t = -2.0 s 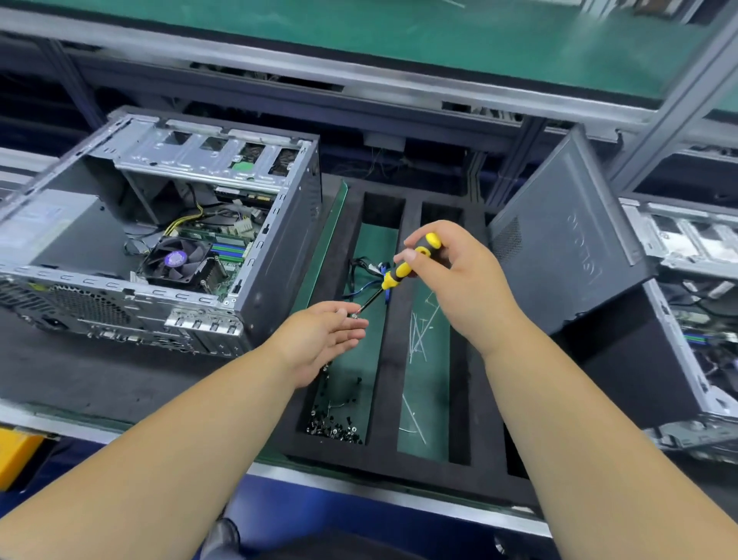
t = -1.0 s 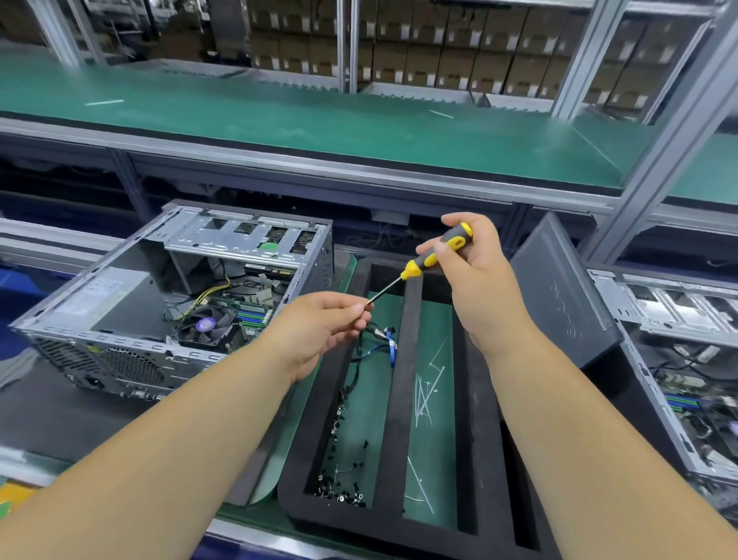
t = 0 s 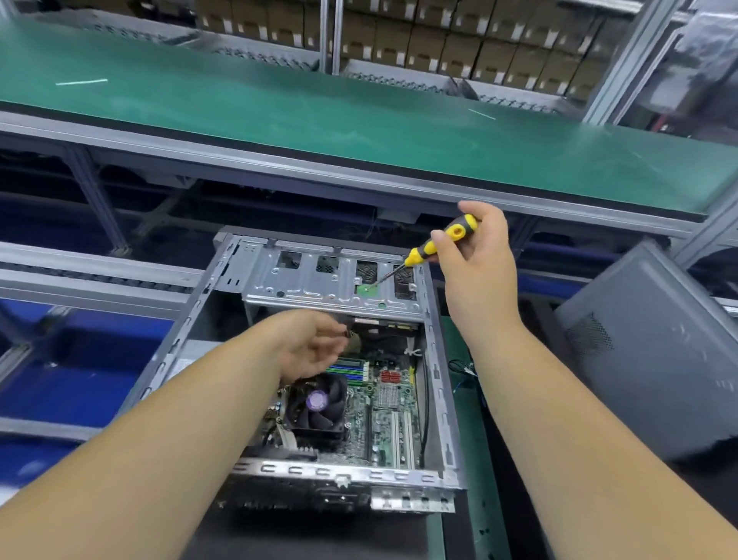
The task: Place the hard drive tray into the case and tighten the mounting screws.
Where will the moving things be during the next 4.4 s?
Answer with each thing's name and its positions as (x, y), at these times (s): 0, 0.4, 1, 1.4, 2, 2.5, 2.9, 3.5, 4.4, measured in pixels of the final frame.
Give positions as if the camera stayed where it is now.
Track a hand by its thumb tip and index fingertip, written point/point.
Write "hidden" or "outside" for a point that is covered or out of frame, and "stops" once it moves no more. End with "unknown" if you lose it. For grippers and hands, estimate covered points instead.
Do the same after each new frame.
yellow and black screwdriver: (426, 251) (380, 250) (367, 251) (369, 250) (367, 250) (365, 255) stops
small silver screw: (375, 284) (354, 288) (348, 294) stops
left hand: (347, 334)/(345, 332) (371, 321)/(368, 326) stops
right hand: (438, 231)/(456, 207) (379, 237)/(389, 217) (369, 239)/(363, 218) (362, 226)/(372, 218) (362, 226)/(356, 221) (360, 226)/(363, 224) (361, 226)/(365, 222) (363, 223)/(361, 220) (358, 228)/(366, 226)

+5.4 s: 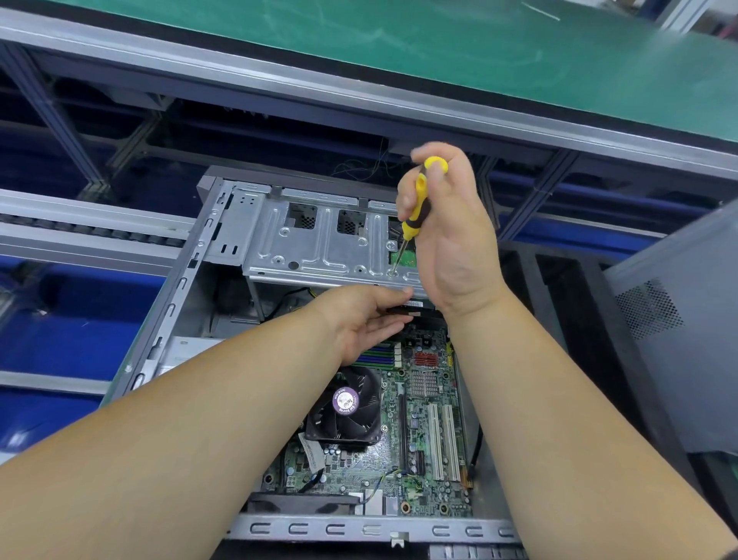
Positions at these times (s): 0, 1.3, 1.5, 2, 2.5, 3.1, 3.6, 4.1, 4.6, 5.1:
yellow and black screwdriver: (414, 219) (422, 216) (415, 215) (415, 215) (496, 215) (662, 340) (589, 419) (535, 444) (573, 431) (679, 403)
small silver screw: hidden hidden hidden hidden hidden hidden hidden hidden (566, 474) (603, 441)
left hand: (415, 294)/(406, 297) (415, 295)/(405, 296) (415, 295)/(407, 297) (416, 296)/(405, 297) (407, 300)/(398, 331) (588, 377)/(594, 384) (614, 410)/(615, 406) (520, 425)/(517, 420) (518, 426)/(514, 424) (559, 418)/(564, 428)
right hand: (426, 169)/(409, 165) (453, 164)/(408, 159) (435, 166)/(403, 167) (431, 170)/(402, 167) (511, 207)/(517, 190) (684, 334)/(690, 320) (588, 410)/(595, 403) (534, 439)/(541, 432) (574, 422)/(578, 417) (682, 382)/(693, 378)

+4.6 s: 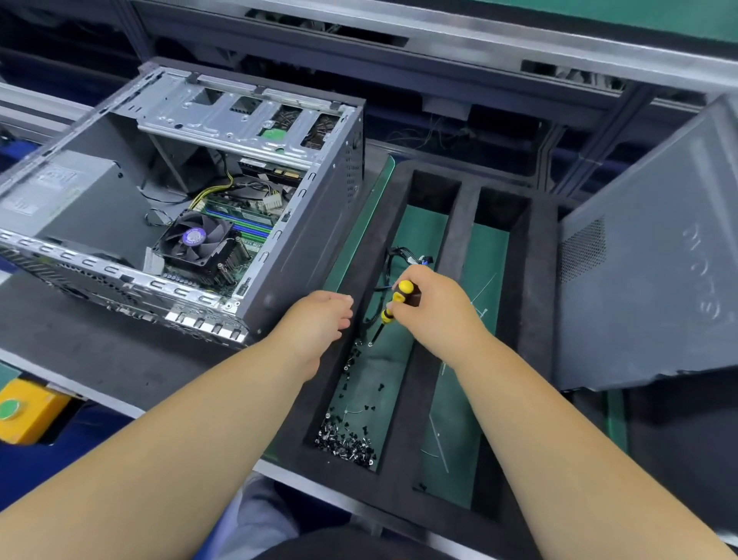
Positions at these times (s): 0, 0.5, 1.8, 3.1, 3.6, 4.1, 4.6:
yellow and black screwdriver: (391, 309) (432, 257) (404, 116) (303, 66) (310, 79) (314, 79) (298, 72)
small silver screw: (370, 344) (384, 303) (324, 181) (268, 121) (281, 132) (290, 136) (281, 133)
left hand: (348, 299)/(351, 301) (380, 296)/(384, 306) (333, 183)/(340, 185) (284, 174)/(294, 196) (273, 149)/(277, 172) stops
right hand: (395, 303)/(398, 297) (441, 238)/(447, 232) (435, 88)/(437, 72) (315, 48)/(312, 3) (315, 64)/(312, 25) (306, 51)/(319, 46) (309, 15)/(287, 27)

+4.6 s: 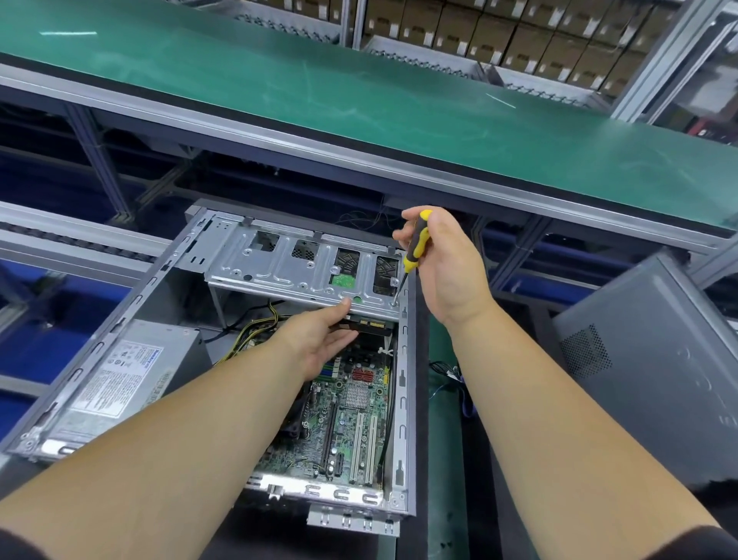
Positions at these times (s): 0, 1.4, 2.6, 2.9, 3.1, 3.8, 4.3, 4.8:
right hand: (430, 217)/(404, 220) (414, 216)/(405, 213) (428, 211)/(407, 205) (409, 215)/(418, 221) (431, 209)/(410, 203) (429, 214)/(398, 206) (423, 213)/(401, 211) (424, 215)/(401, 215)

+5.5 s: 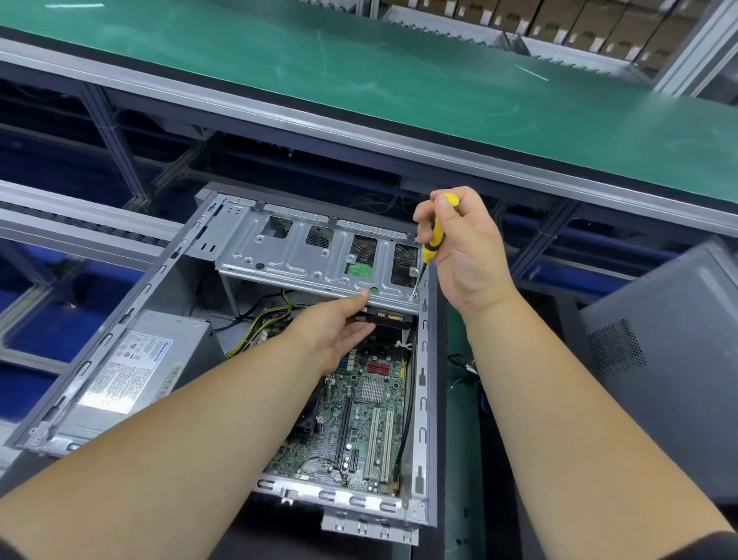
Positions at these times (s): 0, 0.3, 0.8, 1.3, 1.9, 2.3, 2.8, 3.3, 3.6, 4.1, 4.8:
yellow and black screwdriver: (432, 245) (434, 245) (434, 244) (441, 244) (554, 309) (561, 398) (496, 463) (470, 477) (481, 469) (569, 421) (665, 371)
small silver screw: hidden hidden hidden hidden hidden hidden hidden hidden hidden (531, 474) (590, 414)
left hand: (372, 292)/(361, 302) (373, 293)/(362, 303) (373, 291)/(359, 302) (374, 293)/(359, 302) (424, 317)/(420, 315) (564, 362)/(544, 363) (474, 420)/(453, 410) (458, 424)/(440, 417) (461, 425)/(444, 417) (482, 450)/(490, 444) (534, 413)/(537, 404)
right hand: (437, 200)/(429, 204) (455, 197)/(425, 197) (444, 197)/(428, 198) (437, 221)/(441, 211) (561, 292)/(571, 285) (562, 379)/(568, 379) (491, 452)/(496, 444) (465, 472)/(470, 462) (476, 459)/(481, 451) (575, 392)/(576, 393) (697, 342)/(691, 345)

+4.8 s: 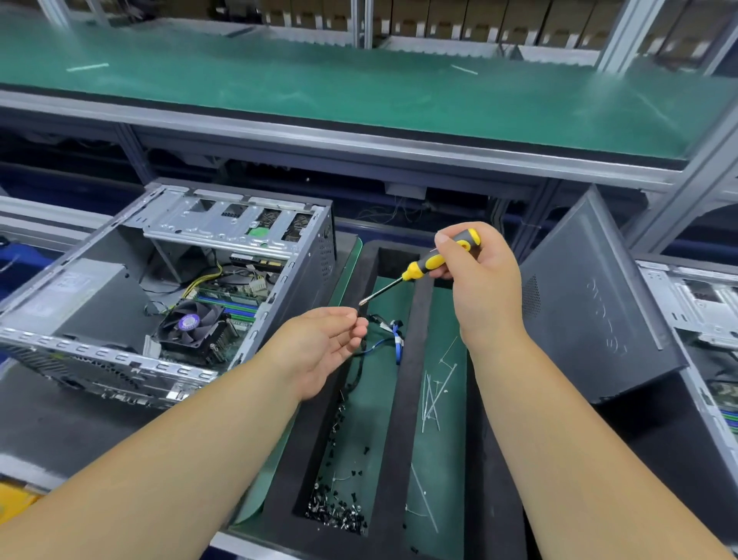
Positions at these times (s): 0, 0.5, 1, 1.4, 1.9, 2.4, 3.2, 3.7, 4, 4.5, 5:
yellow and black screwdriver: (423, 264) (376, 223) (314, 211) (274, 185) (300, 179) (303, 183) (294, 181) (299, 182) (296, 181) stops
small silver screw: (362, 303) (308, 264) (261, 253) (240, 230) (273, 215) (282, 218) (279, 219) (284, 221) (280, 218) hidden hidden
left hand: (354, 320)/(359, 314) (308, 270)/(317, 263) (270, 258)/(273, 254) (251, 232)/(258, 234) (275, 224)/(281, 216) (299, 230)/(306, 221) stops
right hand: (442, 237)/(439, 241) (397, 190)/(395, 191) (330, 179)/(329, 181) (278, 171)/(283, 147) (298, 167)/(305, 143) (301, 173)/(304, 148) (292, 173)/(292, 146) (289, 165)/(297, 151) (289, 155)/(285, 144) (278, 143)/(286, 149) (278, 170)/(296, 162)

